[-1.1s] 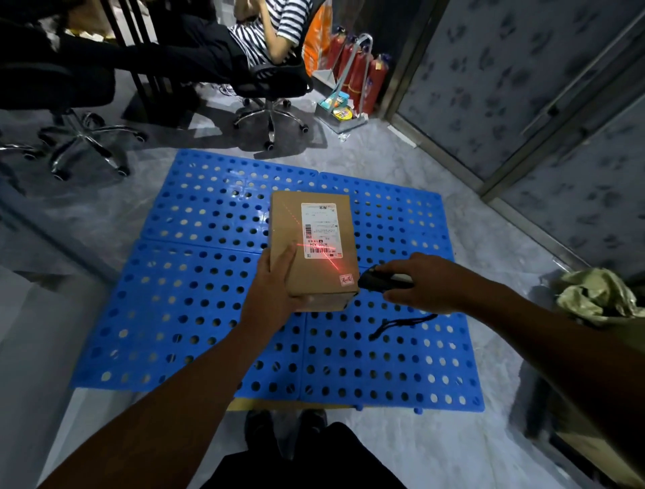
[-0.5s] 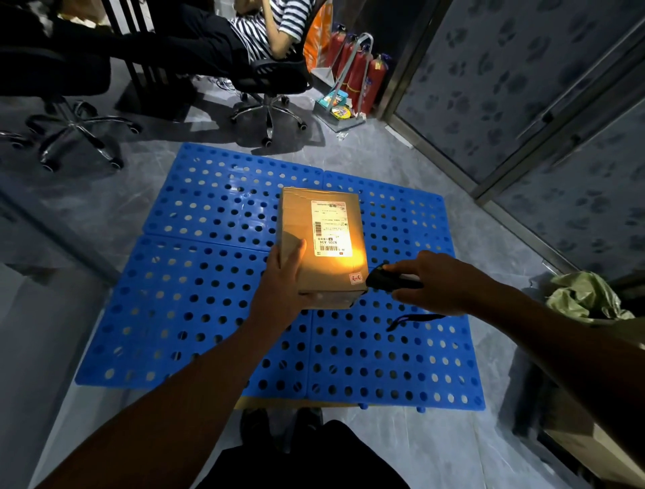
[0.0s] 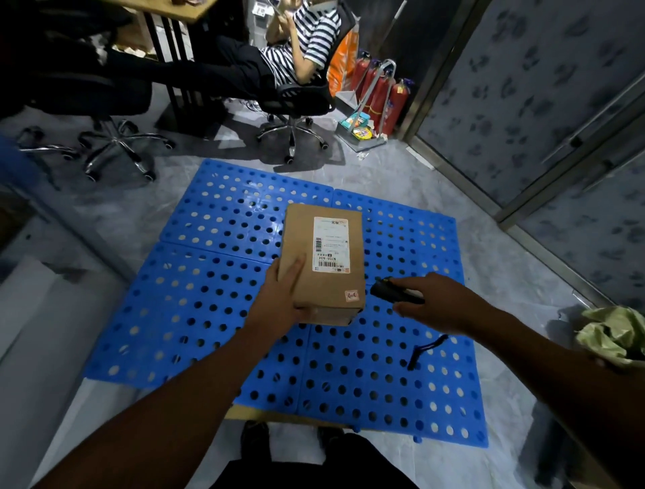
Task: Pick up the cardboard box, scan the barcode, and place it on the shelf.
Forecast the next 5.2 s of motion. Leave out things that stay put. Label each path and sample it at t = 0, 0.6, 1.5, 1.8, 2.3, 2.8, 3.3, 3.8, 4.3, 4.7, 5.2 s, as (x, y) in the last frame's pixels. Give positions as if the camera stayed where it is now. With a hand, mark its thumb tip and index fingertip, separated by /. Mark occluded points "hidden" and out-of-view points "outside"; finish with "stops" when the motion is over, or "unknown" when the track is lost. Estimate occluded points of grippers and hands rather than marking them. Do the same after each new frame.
cardboard box with white shipping label and small sticker: (322, 262) (295, 287) outside outside outside outside outside outside outside stops
black handheld barcode scanner with strap: (397, 292) (376, 297) outside outside outside outside outside outside hidden outside outside
left hand: (317, 309)/(301, 249) (314, 344)/(287, 288) outside unknown
right hand: (393, 302)/(388, 275) (375, 304)/(370, 280) outside outside unknown

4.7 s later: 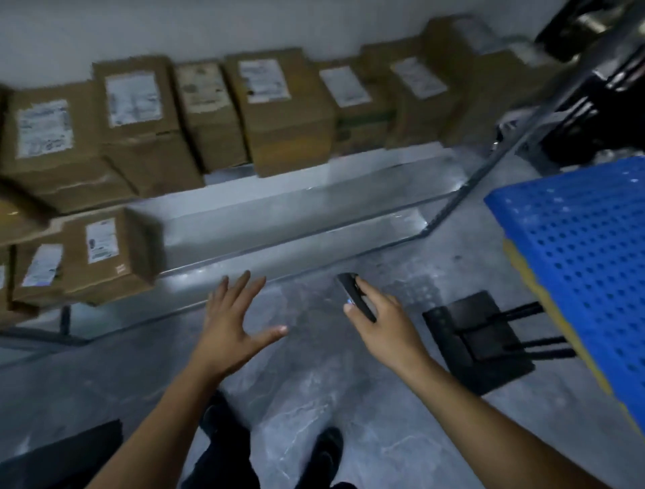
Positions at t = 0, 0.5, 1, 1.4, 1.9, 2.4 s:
black handheld barcode scanner with strap: (356, 296) (449, 283) (414, 210) (395, 192) (388, 189) (388, 192)
left hand: (284, 329)/(263, 277) (374, 281)/(356, 243) (380, 211)/(362, 190) (387, 198)/(371, 179) stops
right hand: (350, 303)/(358, 276) (444, 285)/(451, 268) (411, 212)/(418, 199) (393, 196)/(400, 185) (384, 189)/(393, 178) (384, 194)/(390, 178)

